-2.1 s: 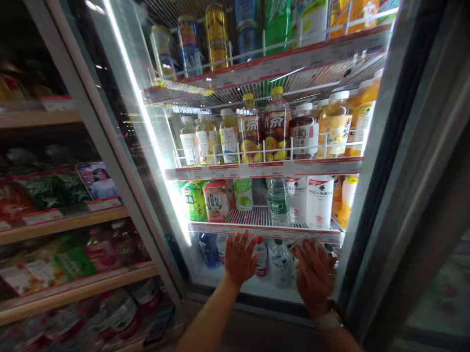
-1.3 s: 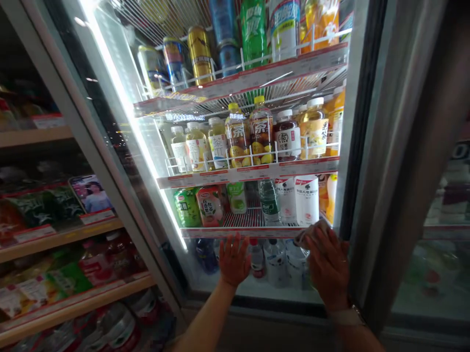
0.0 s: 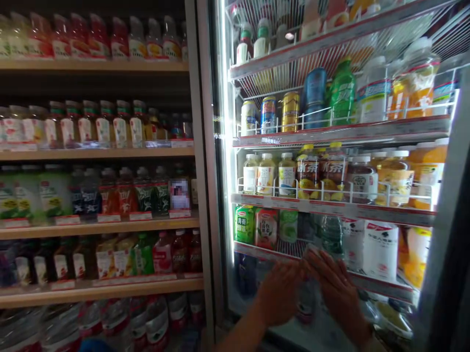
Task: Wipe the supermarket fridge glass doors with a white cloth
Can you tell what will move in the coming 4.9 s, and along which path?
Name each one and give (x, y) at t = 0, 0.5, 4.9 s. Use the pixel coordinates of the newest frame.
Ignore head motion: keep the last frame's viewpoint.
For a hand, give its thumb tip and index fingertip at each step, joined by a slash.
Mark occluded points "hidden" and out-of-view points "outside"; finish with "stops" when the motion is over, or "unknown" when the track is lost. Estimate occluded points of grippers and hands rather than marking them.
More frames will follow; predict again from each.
white cloth: (314, 258) (292, 299) (423, 350)
left hand: (297, 299)/(303, 274) (251, 315)/(267, 300) (336, 306)/(350, 285)
right hand: (325, 278)/(304, 263) (308, 315)/(283, 307) outside

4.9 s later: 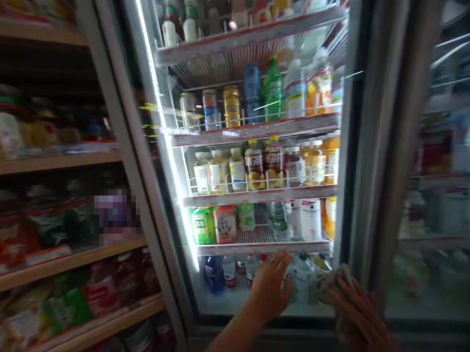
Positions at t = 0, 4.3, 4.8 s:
white cloth: (338, 288) hidden (101, 290)

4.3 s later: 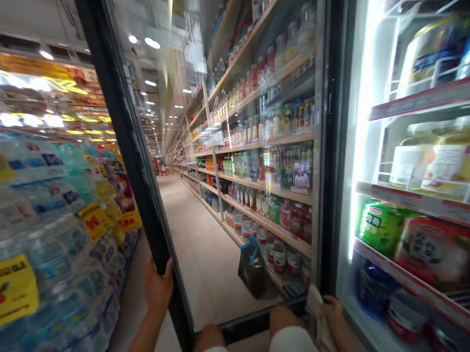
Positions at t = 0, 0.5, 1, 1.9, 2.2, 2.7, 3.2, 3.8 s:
white cloth: hidden (282, 203) (278, 226) (271, 242) (287, 223) (274, 242) (270, 254) (279, 244)
black-framed glass fridge door: (231, 152) (225, 147) (228, 157) (225, 163) (228, 164) (229, 169) (232, 170) (231, 175)
left hand: (170, 260)/(149, 255) (250, 225)/(247, 208) (253, 224)/(249, 208) (257, 244)/(256, 231) (257, 245)/(255, 233) (256, 247)/(256, 234) (256, 247)/(256, 234) (258, 259)/(259, 246)

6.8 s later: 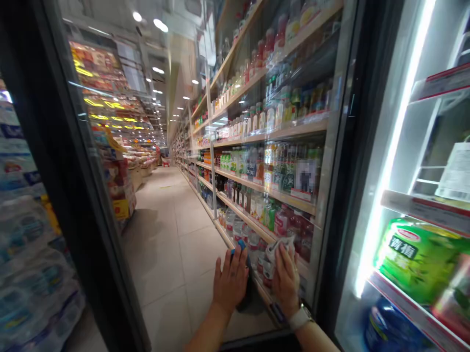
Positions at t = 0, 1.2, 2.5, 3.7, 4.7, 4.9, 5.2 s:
white cloth: (279, 254) (265, 268) (263, 276) (257, 283) (271, 261) (312, 242) (278, 261)
right hand: (278, 267)/(275, 251) (270, 278)/(257, 267) (267, 290)/(257, 276) (260, 298)/(244, 287) (275, 274)/(265, 260) (303, 256)/(308, 238) (274, 276)/(272, 259)

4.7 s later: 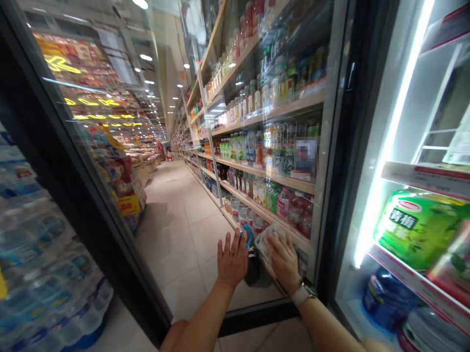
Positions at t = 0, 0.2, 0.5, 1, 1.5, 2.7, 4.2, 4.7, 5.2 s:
white cloth: (270, 241) (309, 220) (277, 240) (295, 224) (271, 246) (247, 244) (243, 260) (257, 237) (265, 224)
black-framed glass fridge door: (207, 152) (208, 152) (208, 152) (206, 152) (207, 151) (210, 154) (227, 155) (234, 154) (234, 155)
left hand: (245, 249)/(244, 235) (246, 250)/(245, 235) (245, 250)/(245, 235) (246, 250)/(245, 235) (246, 250)/(245, 235) (231, 256)/(231, 239) (231, 249)/(232, 233) stops
right hand: (275, 251)/(264, 240) (301, 234)/(305, 217) (273, 254)/(270, 238) (289, 240)/(285, 224) (275, 256)/(262, 247) (253, 255)/(239, 248) (249, 268)/(236, 266) (261, 248)/(248, 240) (264, 237)/(252, 226)

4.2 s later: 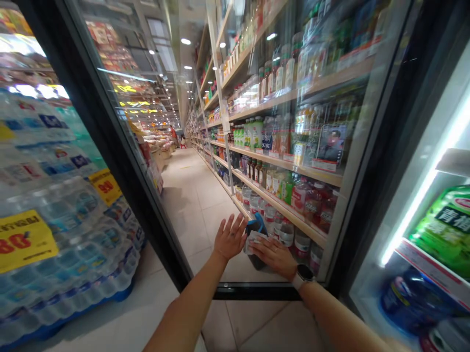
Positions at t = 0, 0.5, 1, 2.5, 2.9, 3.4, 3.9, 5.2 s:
white cloth: (257, 244) (273, 224) (282, 212) (266, 228) (305, 204) (254, 249) (310, 202) (310, 207)
right hand: (263, 252)/(250, 249) (276, 235)/(263, 226) (280, 225)/(269, 213) (270, 238)/(258, 234) (300, 221)/(297, 205) (261, 260)/(248, 257) (303, 219)/(299, 203) (304, 222)/(302, 205)

